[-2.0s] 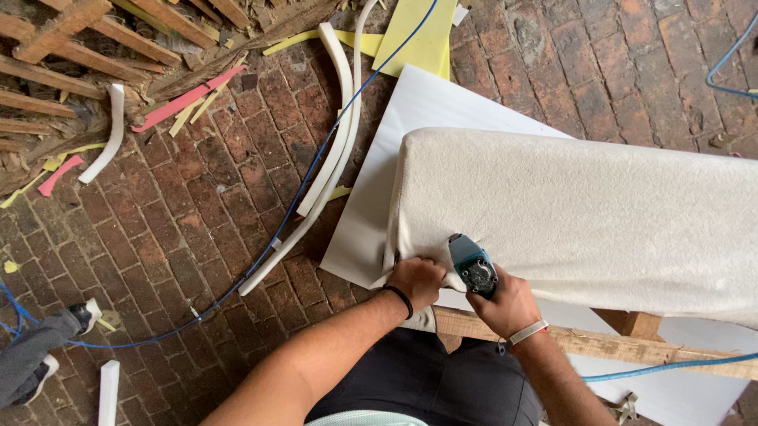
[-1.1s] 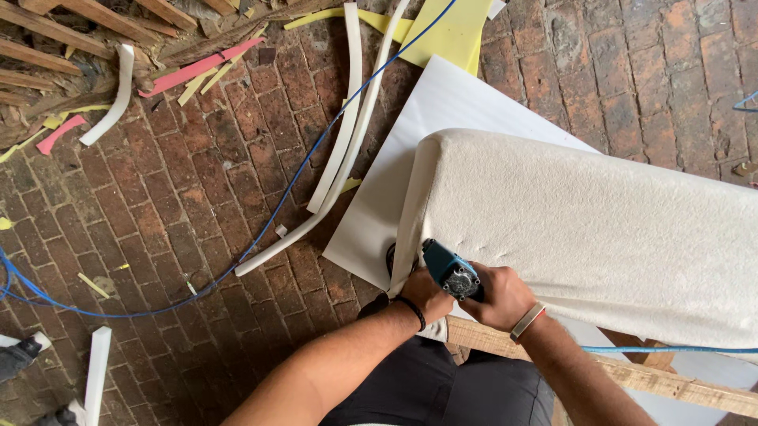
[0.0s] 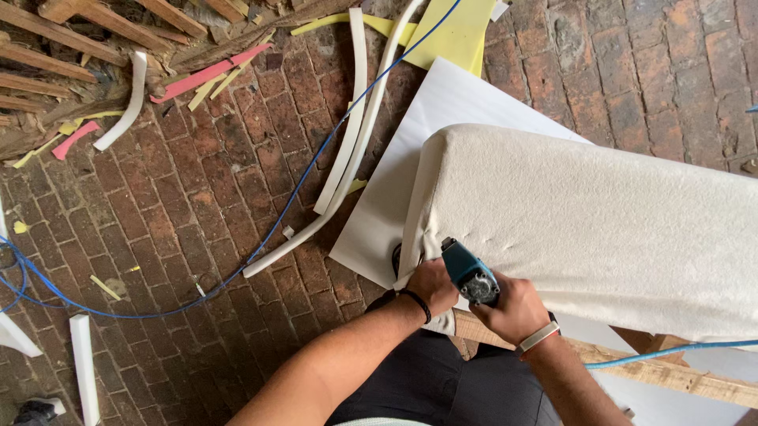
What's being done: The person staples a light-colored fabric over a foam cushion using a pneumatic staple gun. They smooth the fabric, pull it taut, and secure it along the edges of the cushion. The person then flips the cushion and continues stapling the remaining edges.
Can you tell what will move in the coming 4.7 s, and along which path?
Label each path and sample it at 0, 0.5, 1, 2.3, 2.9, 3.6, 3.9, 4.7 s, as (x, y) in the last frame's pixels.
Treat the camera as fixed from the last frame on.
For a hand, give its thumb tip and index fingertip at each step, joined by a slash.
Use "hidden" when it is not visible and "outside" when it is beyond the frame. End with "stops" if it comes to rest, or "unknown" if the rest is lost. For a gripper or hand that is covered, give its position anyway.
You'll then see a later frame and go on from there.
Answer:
blue pneumatic staple gun: (471, 275) (553, 293) outside outside outside outside outside outside
cream upholstery fabric: (586, 232) (612, 245) (724, 281) (733, 288) (705, 278) (699, 270) (682, 268) (681, 270)
left hand: (457, 284)/(456, 284) (452, 282)/(460, 278) (488, 302)/(486, 261) (541, 273)/(543, 273) (572, 283)/(572, 266) (555, 312)/(550, 305) (566, 310)/(556, 307) (555, 310)/(552, 310)
right hand: (474, 302)/(479, 277) (537, 316)/(559, 285) (721, 356)/outside (563, 319)/(577, 277) (590, 304)/(596, 278) (579, 310)/(574, 306) (710, 226)/(719, 207) outside

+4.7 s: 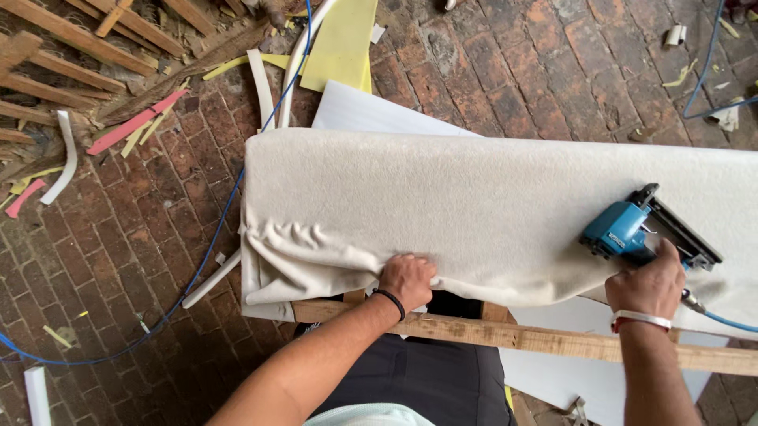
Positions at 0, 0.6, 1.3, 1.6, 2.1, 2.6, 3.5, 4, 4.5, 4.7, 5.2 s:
blue pneumatic staple gun: (643, 234) (474, 274) (378, 254) (417, 261) (384, 240) (245, 324) (231, 230) (128, 181) outside outside outside
cream upholstery fabric: (509, 222) (506, 224) (490, 220) (519, 209) stops
left hand: (424, 283)/(424, 283) (426, 283)/(434, 277) (433, 282)/(434, 280) (391, 302)/(398, 299) (356, 274)/(320, 195) (247, 327)/(241, 271) (214, 237)/(223, 220) (130, 177)/(163, 162) (148, 30)/(174, 22) outside outside
right hand: (630, 274)/(668, 249) (470, 297)/(482, 308) (399, 271)/(409, 256) (416, 285)/(433, 274) (399, 228)/(377, 186) (297, 293)/(299, 271) (308, 229)/(312, 206) (249, 208)/(272, 181) (298, 44)/(301, 19) outside outside

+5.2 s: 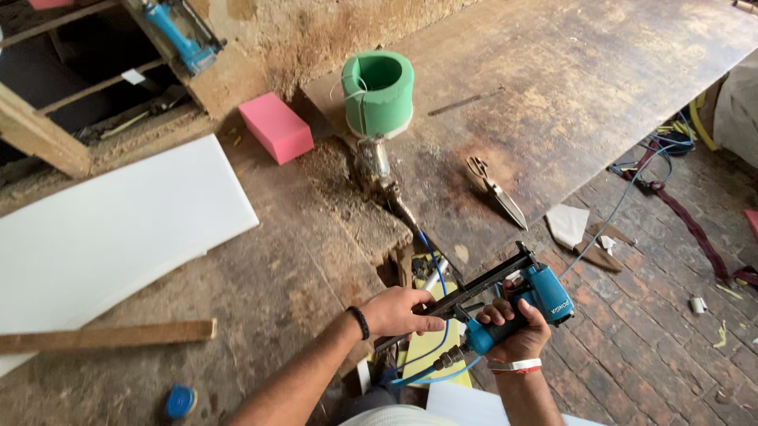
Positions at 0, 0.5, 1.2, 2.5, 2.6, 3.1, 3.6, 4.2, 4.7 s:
blue pneumatic staple gun: (515, 303) (472, 210) (459, 198) (533, 302) (555, 332) outside outside outside outside
strip of staples: hidden hidden hidden (497, 261) (525, 312) outside hidden hidden hidden
left hand: (440, 326)/(430, 316) (386, 104)/(389, 102) (390, 98)/(391, 106) (497, 262)/(484, 250) (516, 291)/(502, 279) outside outside outside outside
right hand: (523, 302)/(507, 284) (483, 209)/(468, 202) (470, 196)/(458, 190) (541, 312)/(526, 292) (559, 343)/(544, 320) outside outside outside outside

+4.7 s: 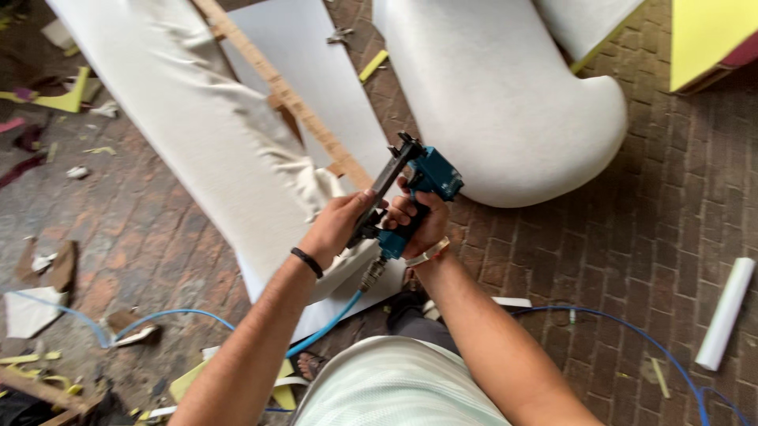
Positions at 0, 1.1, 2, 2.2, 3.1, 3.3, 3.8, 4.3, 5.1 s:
blue pneumatic staple gun: (409, 194) (343, 75) (254, 118) (252, 111) (152, 121) (155, 125) (158, 110) stops
cream upholstery fabric: (219, 124) (219, 124) (167, 139) (176, 131) (207, 169) (210, 185) (213, 178) (218, 166) (238, 187)
left hand: (367, 190)/(383, 205) (305, 105)/(317, 120) (312, 213)/(316, 215) (311, 224)/(313, 227) (277, 188)/(258, 195) (268, 196)/(260, 197) (257, 170)/(245, 190) (268, 159)/(270, 167) (266, 165)/(266, 168)
right hand: (422, 195)/(403, 181) (356, 70)/(334, 68) (246, 105)/(236, 129) (255, 103)/(249, 120) (169, 114)/(145, 130) (174, 120)/(151, 134) (260, 173)/(248, 175) (264, 157)/(263, 157) (218, 260)/(207, 274)

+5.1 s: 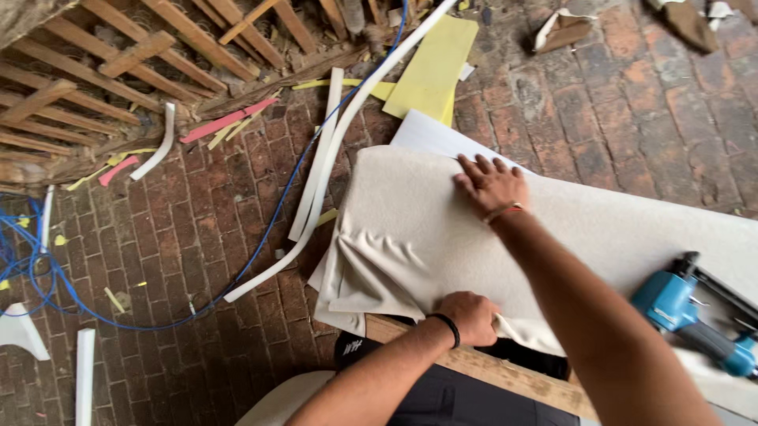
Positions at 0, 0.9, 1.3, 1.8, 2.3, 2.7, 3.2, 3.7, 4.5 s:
blue pneumatic staple gun: (699, 317) (641, 319) (552, 326) (472, 292) (453, 276) (443, 276) (397, 271) (420, 275) outside
cream upholstery fabric: (557, 260) (591, 286) (588, 286) (570, 276) (542, 273) (548, 275) (533, 270) (525, 266) (738, 335)
left hand: (491, 324)/(494, 318) (488, 337)/(489, 336) (481, 335)/(490, 331) (479, 341)/(488, 334) (453, 342)/(470, 328) (406, 302)/(408, 300) (402, 303)/(408, 301) (398, 296)/(407, 295) (629, 395)/(645, 355)
right hand: (456, 178)/(463, 155) (624, 346)/(671, 310) (538, 332)/(553, 345) (475, 310)/(490, 301) (455, 297)/(471, 296) (447, 299)/(458, 300) (404, 288)/(422, 281) (421, 294)/(443, 288) outside

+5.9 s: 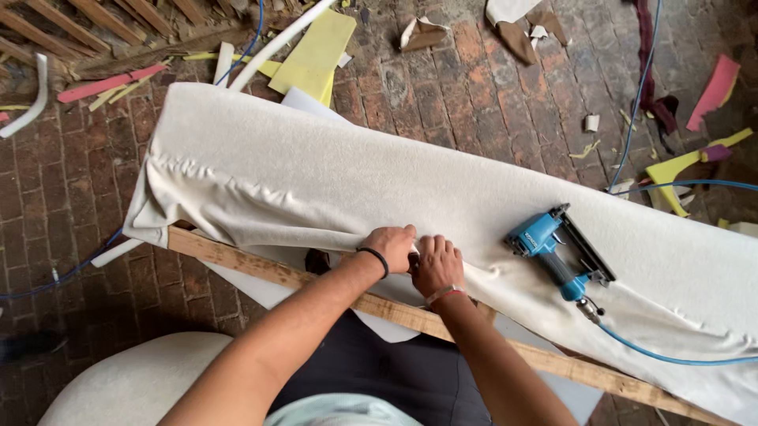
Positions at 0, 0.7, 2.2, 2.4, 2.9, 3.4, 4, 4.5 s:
blue pneumatic staple gun: (557, 252) (557, 252) (520, 255) (451, 259) (382, 232) (301, 207) (271, 194) (381, 229)
cream upholstery fabric: (444, 219) (438, 230) (422, 231) (417, 232) (401, 216) (392, 207) (394, 206) (399, 218)
left hand: (407, 261)/(404, 241) (389, 290)/(388, 284) (394, 284)/(396, 284) (398, 283)/(398, 282) (401, 284)/(405, 282) (410, 276)/(411, 268) (423, 275)/(421, 263) (409, 289)/(414, 288)
right hand: (411, 264)/(424, 243) (411, 290)/(405, 279) (518, 282)/(545, 254) (462, 287)/(478, 289) (406, 256)/(423, 256) (340, 230)/(352, 228) (314, 215)/(326, 215) (411, 258)/(430, 261)

